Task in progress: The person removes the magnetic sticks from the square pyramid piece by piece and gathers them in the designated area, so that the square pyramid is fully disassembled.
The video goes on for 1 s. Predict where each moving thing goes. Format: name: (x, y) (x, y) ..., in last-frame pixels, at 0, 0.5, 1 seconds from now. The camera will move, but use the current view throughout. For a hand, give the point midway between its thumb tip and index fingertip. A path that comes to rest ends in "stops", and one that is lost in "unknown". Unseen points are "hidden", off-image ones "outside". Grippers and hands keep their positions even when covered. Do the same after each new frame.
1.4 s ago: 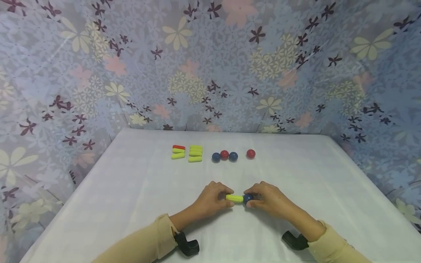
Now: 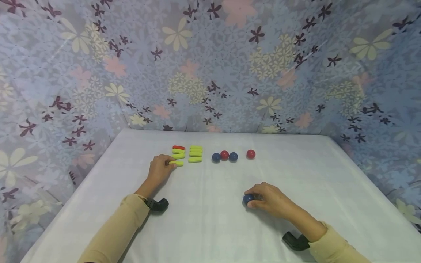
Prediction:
left hand: (182, 162) (183, 158) (196, 173)

